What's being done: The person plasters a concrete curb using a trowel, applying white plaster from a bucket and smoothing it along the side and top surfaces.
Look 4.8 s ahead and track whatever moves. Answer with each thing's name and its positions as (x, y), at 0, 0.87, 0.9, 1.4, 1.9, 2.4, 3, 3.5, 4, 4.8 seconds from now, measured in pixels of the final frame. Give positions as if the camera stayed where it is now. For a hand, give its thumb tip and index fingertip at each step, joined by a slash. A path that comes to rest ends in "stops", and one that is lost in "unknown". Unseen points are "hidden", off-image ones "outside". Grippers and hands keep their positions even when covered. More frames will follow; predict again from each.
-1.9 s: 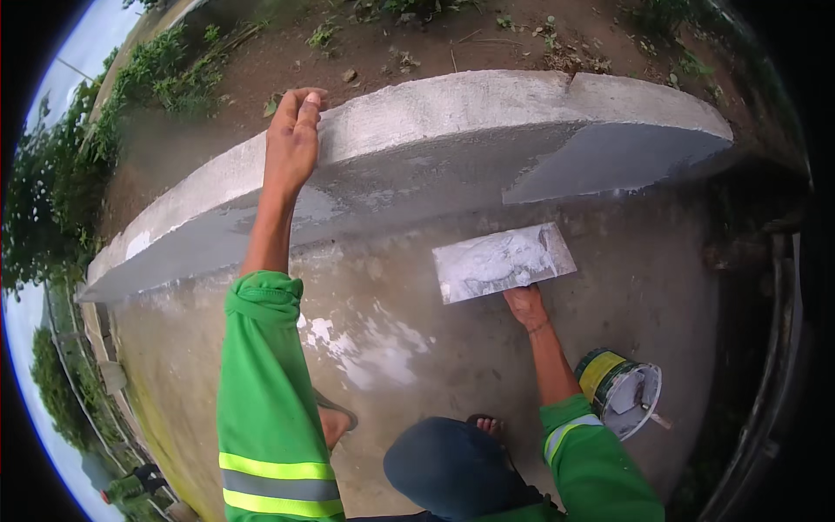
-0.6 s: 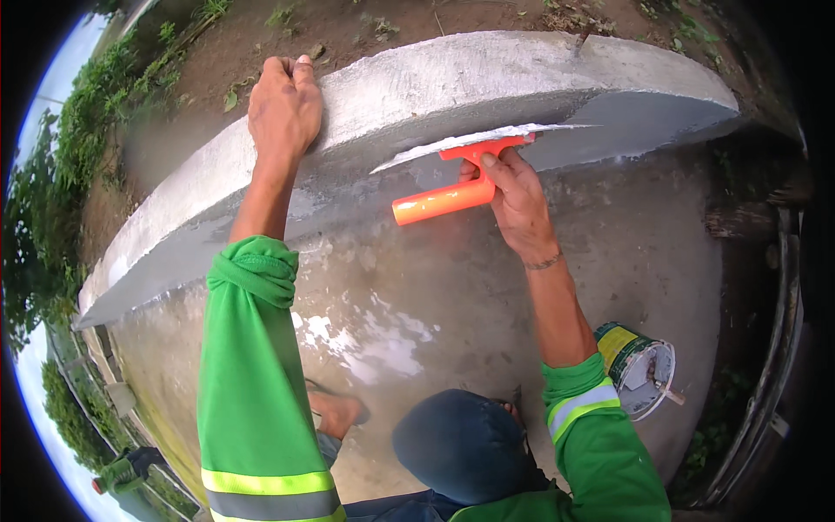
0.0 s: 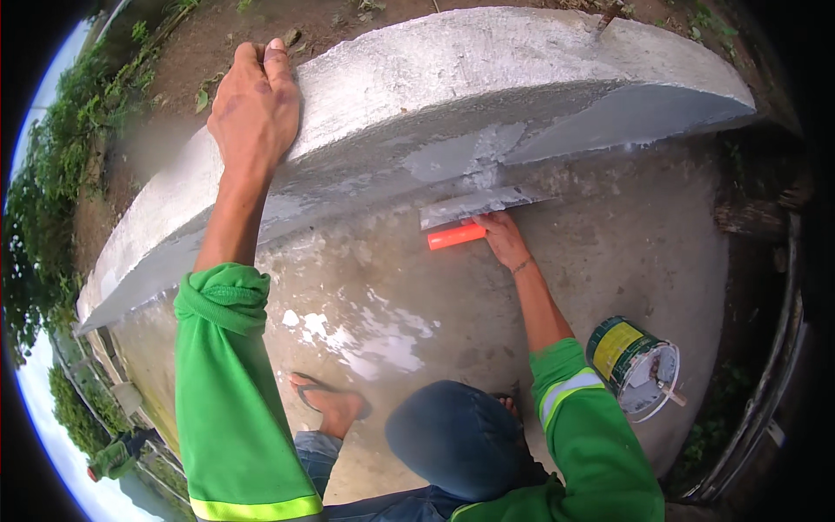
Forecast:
steel trowel with orange handle: (480, 211) (482, 143) (485, 146) (498, 200) (493, 166) (506, 199) (510, 144) (501, 191) (510, 167) (521, 176)
left hand: (279, 45)/(264, 70) (268, 40)/(256, 65) (268, 39)/(256, 65) (270, 42)/(258, 68) (266, 42)/(258, 68) (264, 41)/(255, 69) (261, 46)/(256, 68) (260, 41)/(253, 69) (265, 40)/(256, 69) (270, 46)/(260, 66)
right hand: (478, 218)/(472, 209) (479, 155)/(465, 143) (491, 165)/(478, 144) (498, 202)/(490, 194) (495, 170)/(486, 162) (510, 204)/(504, 190) (510, 155)/(498, 151) (502, 196)/(496, 185) (513, 174)/(505, 163) (539, 219)/(547, 202)

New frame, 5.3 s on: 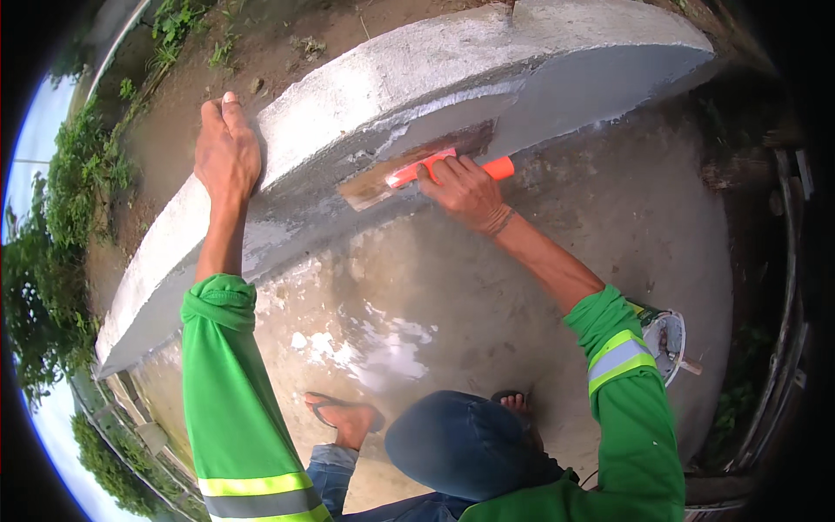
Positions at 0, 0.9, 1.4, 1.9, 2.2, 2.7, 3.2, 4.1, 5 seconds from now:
steel trowel with orange handle: (423, 167) (322, 232) (500, 116) (552, 113) (531, 96) (325, 229) (391, 167) (485, 99) (329, 210)
left hand: (234, 99)/(231, 117) (232, 98)/(240, 114) (219, 110)/(228, 122) (209, 108)/(224, 127) (205, 110)/(227, 121) (198, 114)/(226, 116) stops
right hand: (441, 185)/(428, 171) (345, 243)/(341, 227) (527, 132)/(525, 112) (551, 139)/(565, 125) (522, 116)/(532, 112) (354, 242)/(352, 224) (414, 185)/(405, 170) (483, 144)/(501, 123) (352, 224)/(363, 206)

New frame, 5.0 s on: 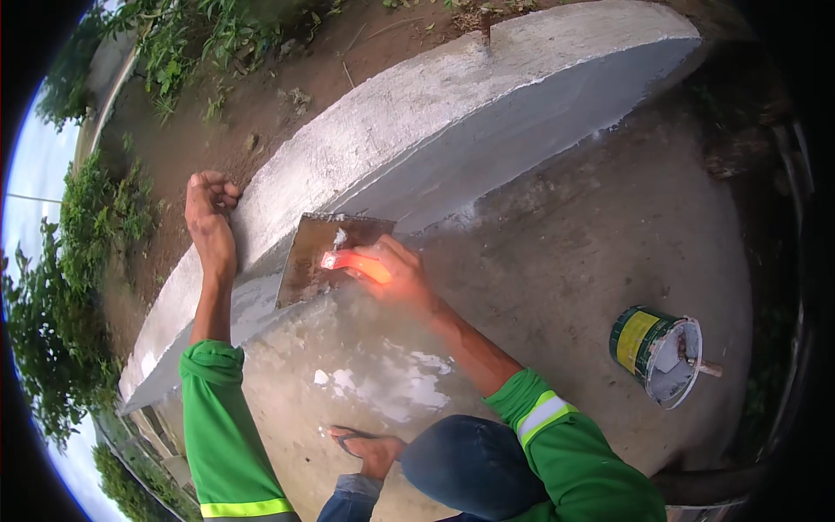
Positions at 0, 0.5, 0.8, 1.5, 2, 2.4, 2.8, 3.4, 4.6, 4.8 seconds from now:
steel trowel with orange handle: (335, 260) (451, 251) (441, 229) (457, 257) (449, 230) (397, 187) (495, 228) (489, 210) (526, 192) (524, 185)
right hand: (359, 271)/(367, 253) (453, 262)/(446, 258) (439, 235)/(437, 234) (457, 268)/(454, 262) (455, 232)/(451, 230) (409, 202)/(401, 196) (503, 238)/(495, 217) (495, 210)/(489, 207) (530, 194)/(527, 192) (525, 185)/(517, 182)

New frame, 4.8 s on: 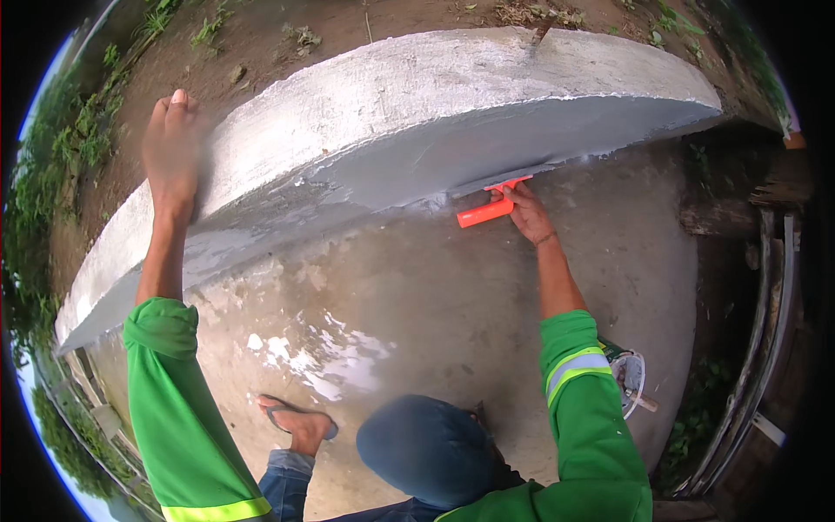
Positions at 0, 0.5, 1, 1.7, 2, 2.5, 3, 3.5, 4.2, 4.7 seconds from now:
steel trowel with orange handle: (506, 187) (580, 101) (459, 220) (452, 184) (473, 132) (414, 231) (404, 214) (459, 221) (384, 232) (454, 208)
left hand: (179, 94)/(196, 108) (186, 93)/(199, 110) (194, 90)/(207, 106) (193, 87)/(207, 104) (194, 87)/(208, 103) (194, 86)/(209, 100) (196, 83)/(212, 97) (198, 86)/(212, 103) (189, 92)/(206, 105) (191, 89)/(208, 102)
right hand: (507, 187)/(499, 181) (612, 125)/(593, 115) (464, 229)/(461, 217) (456, 188)/(449, 187) (487, 151)/(472, 155) (410, 241)/(405, 231) (407, 214)/(403, 211) (466, 243)/(458, 212) (387, 258)/(388, 241) (459, 214)/(452, 206)

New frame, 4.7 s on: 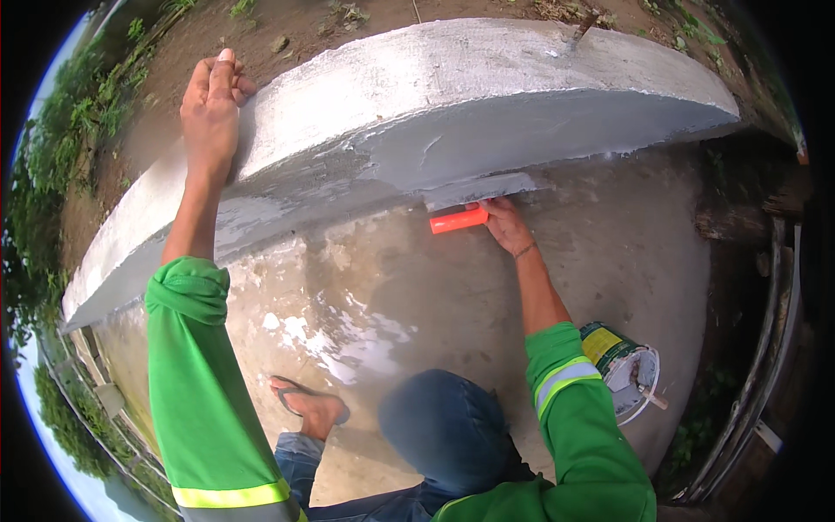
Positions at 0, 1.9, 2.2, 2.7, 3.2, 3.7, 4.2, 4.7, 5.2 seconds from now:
steel trowel with orange handle: (479, 196) (423, 156) (503, 178) (523, 190) (517, 183) (562, 148) (551, 188) (475, 190) (509, 138)
left hand: (229, 55)/(244, 71) (232, 51)/(246, 67) (224, 56)/(247, 68) (215, 59)/(235, 75) (213, 61)/(233, 75) (220, 60)/(237, 76) (225, 58)/(241, 76) stops
right hand: (484, 201)/(477, 194) (426, 168)/(412, 164) (533, 210)/(525, 165) (529, 197)/(524, 189) (523, 186)/(519, 183) (566, 151)/(552, 147) (556, 208)/(553, 181) (481, 194)/(475, 188) (510, 146)/(492, 144)

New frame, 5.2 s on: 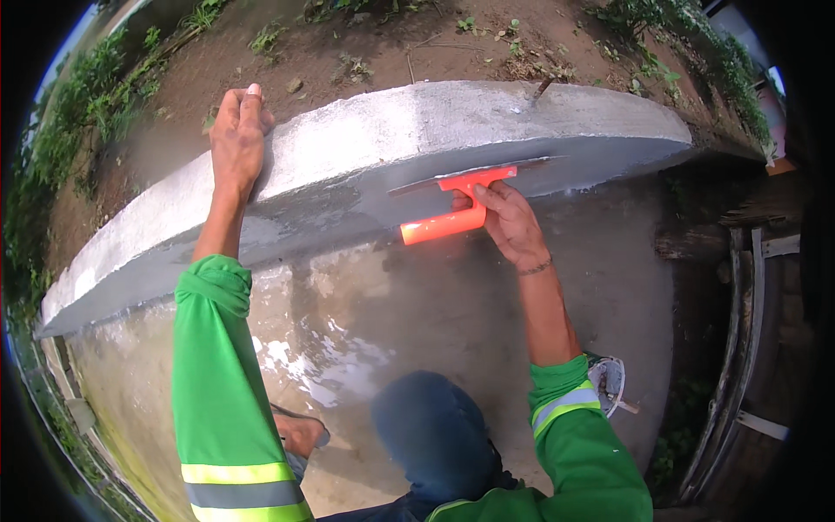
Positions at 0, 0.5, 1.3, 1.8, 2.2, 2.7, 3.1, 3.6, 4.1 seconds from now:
steel trowel with orange handle: (475, 180) (449, 246) (405, 215) (575, 226) (477, 363) (346, 251) (231, 270) (251, 258) (388, 245)
left hand: (251, 91)/(257, 109) (258, 94)/(261, 113) (252, 95)/(258, 111) (264, 94)/(278, 105) (276, 102)/(276, 105) (229, 118)/(229, 111) (225, 113)/(224, 109) (220, 111)/(218, 110) (217, 111)/(215, 107)
right hand: (475, 187)/(461, 185) (454, 261)/(449, 240) (408, 216)/(399, 213) (605, 263)/(583, 221) (469, 360)/(471, 355) (329, 274)/(348, 269) (247, 287)/(255, 275) (240, 264)/(244, 270) (365, 255)/(369, 249)

